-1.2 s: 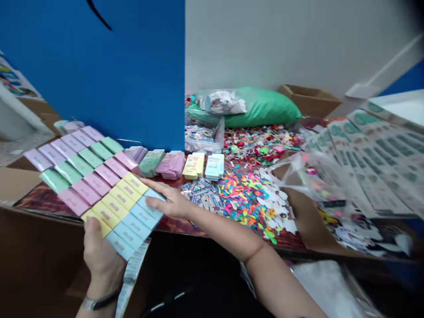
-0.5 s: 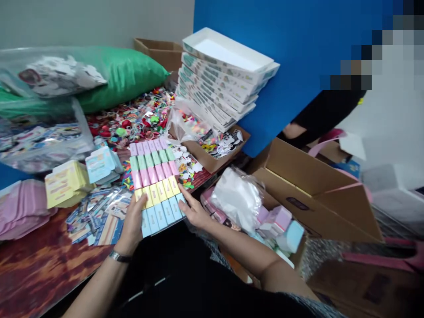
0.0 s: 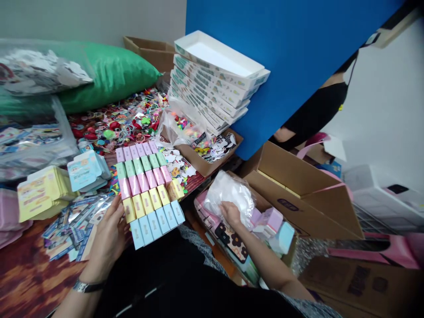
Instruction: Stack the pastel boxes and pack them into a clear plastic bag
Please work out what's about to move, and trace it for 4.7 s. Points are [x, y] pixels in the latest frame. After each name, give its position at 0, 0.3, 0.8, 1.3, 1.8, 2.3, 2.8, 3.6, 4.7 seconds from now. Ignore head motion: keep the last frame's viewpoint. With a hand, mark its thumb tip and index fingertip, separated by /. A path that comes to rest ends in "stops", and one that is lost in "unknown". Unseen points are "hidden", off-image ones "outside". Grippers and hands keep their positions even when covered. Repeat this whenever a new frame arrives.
clear plastic bag: [230, 196] [229, 198] [223, 198] [230, 186] [201, 123] [143, 141] [158, 150] [35, 63] [51, 94]
left hand: [126, 205]/[123, 194] [118, 203]/[114, 195] [109, 204]/[107, 196] [129, 186]/[127, 171] [189, 125]/[188, 132] unknown
right hand: [220, 206]/[219, 206] [222, 201]/[222, 202] [220, 173]/[220, 170] [248, 156]/[244, 153] unknown

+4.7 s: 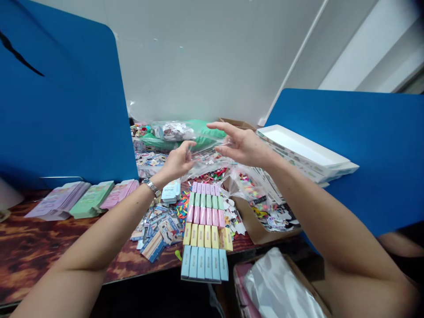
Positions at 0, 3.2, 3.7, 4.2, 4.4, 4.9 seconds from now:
clear plastic bag: [209, 157] [207, 176] stops
left hand: [194, 161]/[197, 146] [191, 190]/[189, 190] [190, 192]/[192, 192] [194, 183]/[192, 185] [193, 185]/[192, 188] [195, 185]/[192, 181]

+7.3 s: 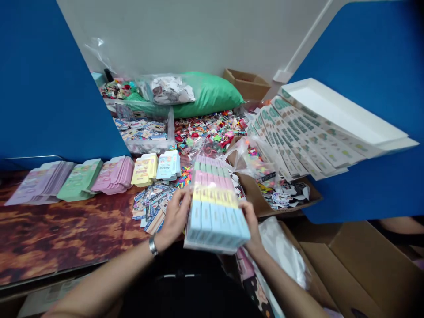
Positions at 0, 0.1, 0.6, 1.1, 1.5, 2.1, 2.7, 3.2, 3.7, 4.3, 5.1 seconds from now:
tray of pastel boxes: [215, 205] [219, 175] [231, 77] [220, 127] [210, 167] [210, 165] [210, 165] [210, 165] [210, 162] [211, 161] [207, 162]
clear plastic bag: [213, 175] [220, 162] [231, 87] [233, 68] [216, 147] [209, 149] [211, 150] [209, 151] [213, 154] [214, 144] [208, 158]
left hand: [189, 194]/[191, 195] [195, 155]/[193, 161] [195, 6]/[193, 2] outside [181, 68]/[178, 73] [184, 53]/[180, 65] [185, 74]/[187, 69] [197, 82]/[195, 41] [208, 110]/[216, 106] [214, 152]/[226, 137] [210, 134]/[210, 132]

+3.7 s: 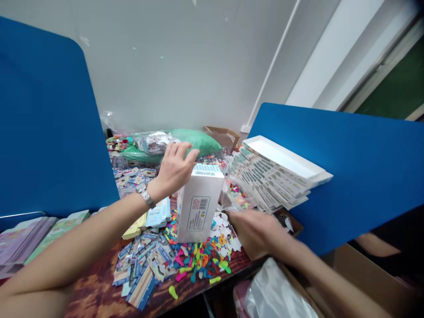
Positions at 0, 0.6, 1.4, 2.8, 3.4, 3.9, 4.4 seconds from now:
clear plastic bag: [201, 196] [201, 187] [197, 199] [198, 200] [202, 199] [202, 199] [199, 197]
left hand: [195, 165]/[200, 162] [201, 193]/[209, 181] [198, 180]/[197, 178] [200, 183]/[200, 166] [199, 188]/[200, 169] [197, 188]/[200, 170] [198, 189]/[190, 166]

